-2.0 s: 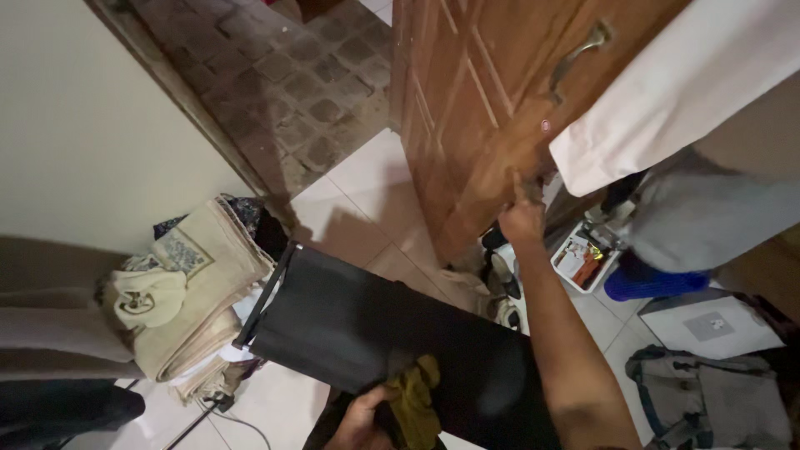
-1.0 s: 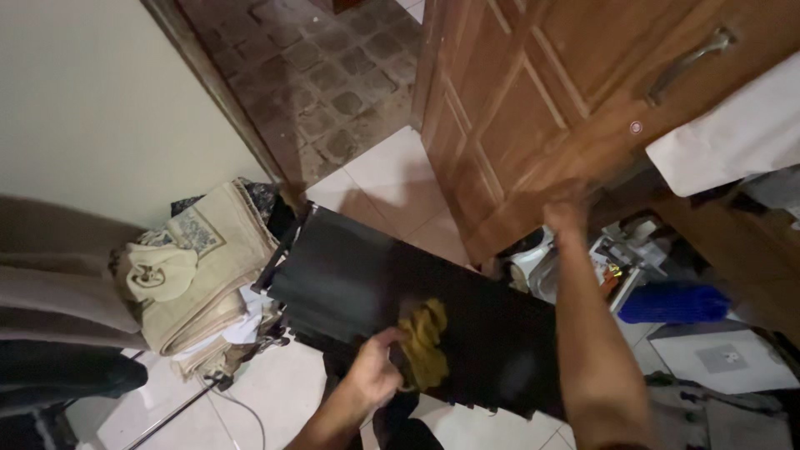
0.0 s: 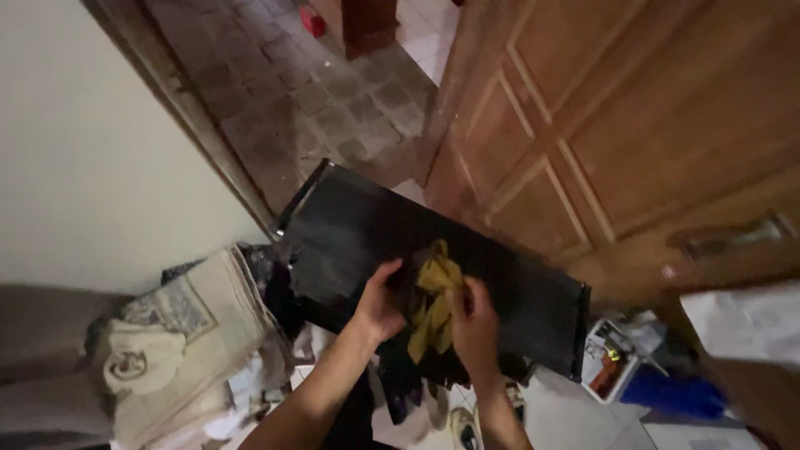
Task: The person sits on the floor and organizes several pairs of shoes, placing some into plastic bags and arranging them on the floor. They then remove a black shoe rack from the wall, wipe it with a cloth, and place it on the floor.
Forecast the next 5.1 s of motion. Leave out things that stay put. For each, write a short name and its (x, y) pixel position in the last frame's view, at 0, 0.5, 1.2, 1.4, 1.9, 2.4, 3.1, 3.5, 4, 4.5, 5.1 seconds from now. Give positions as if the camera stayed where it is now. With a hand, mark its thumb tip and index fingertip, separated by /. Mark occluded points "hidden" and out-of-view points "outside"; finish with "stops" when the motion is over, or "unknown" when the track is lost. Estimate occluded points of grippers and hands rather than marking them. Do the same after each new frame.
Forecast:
black shoe rack: (431, 273) (390, 167) (353, 33) (324, 11) outside outside outside outside outside outside outside
yellow and gray cloth: (432, 300) (393, 202) (351, 52) (329, 33) (327, 12) (280, 2) outside outside outside outside outside
left hand: (398, 262)/(425, 263) (379, 179)/(394, 181) (337, 64)/(350, 60) (322, 46)/(334, 44) (299, 29)/(315, 33) (250, 27)/(269, 38) outside outside outside outside outside
right hand: (450, 291)/(457, 280) (420, 163)/(404, 158) (334, 5)/outside outside outside outside outside outside outside outside outside

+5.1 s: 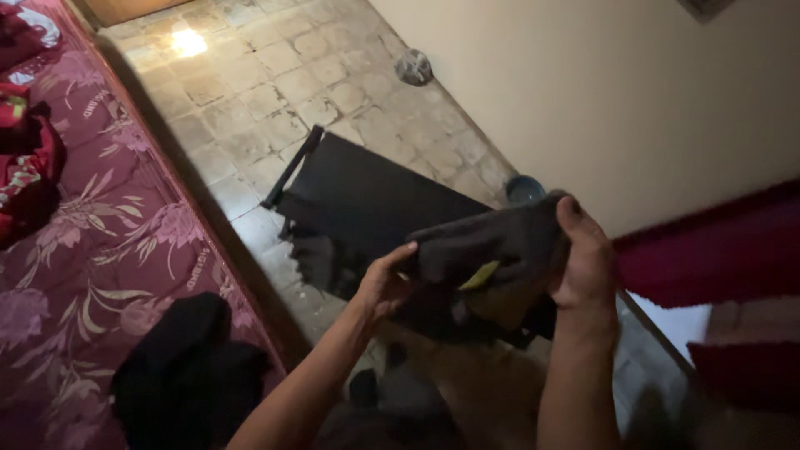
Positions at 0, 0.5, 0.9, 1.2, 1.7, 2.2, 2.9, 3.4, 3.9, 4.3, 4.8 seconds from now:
black shoe rack: (410, 240) (359, 149) (311, 85) (308, 57) (308, 34) (306, 13) outside outside stops
yellow and gray cloth: (490, 256) (477, 128) (412, 80) (404, 35) (388, 23) outside outside outside outside (329, 6) (278, 15)
left hand: (411, 246)/(427, 247) (351, 169)/(338, 156) (317, 122)/(313, 114) (315, 96)/(317, 91) (319, 82)/(323, 80) (329, 75)/(329, 73) (338, 61)/(341, 68) (350, 19)/(337, 32) (356, 9)/(349, 10) (278, 33)/(240, 28) (278, 46)/(249, 37)
right hand: (569, 200)/(544, 198) (500, 130)/(489, 91) (444, 84)/(425, 50) (431, 43)/(417, 13) (414, 21)/(397, 9) outside outside (348, 12)/(343, 2) outside (314, 27)/(312, 17) (266, 38)/(263, 39)

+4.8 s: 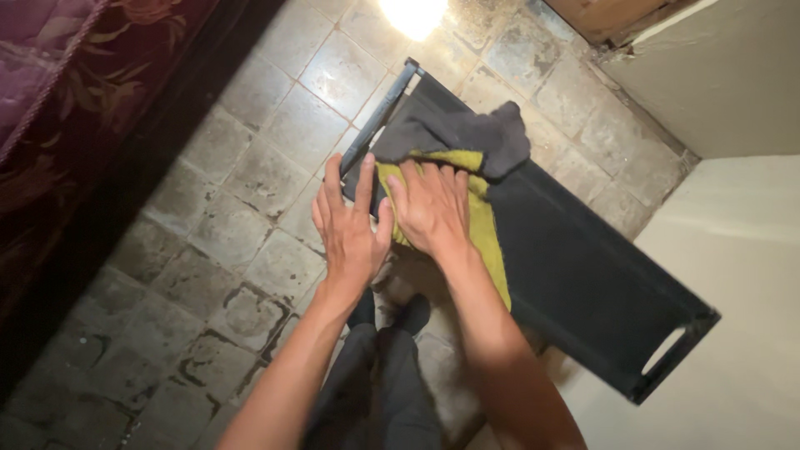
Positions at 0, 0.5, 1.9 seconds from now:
yellow and gray cloth: (456, 175) (512, 229) (567, 268)
left hand: (386, 205)/(366, 158) (372, 200)/(344, 163) (317, 185)/(296, 135)
right hand: (391, 180)/(402, 163) (474, 213)/(502, 215) (582, 222)/(615, 238)

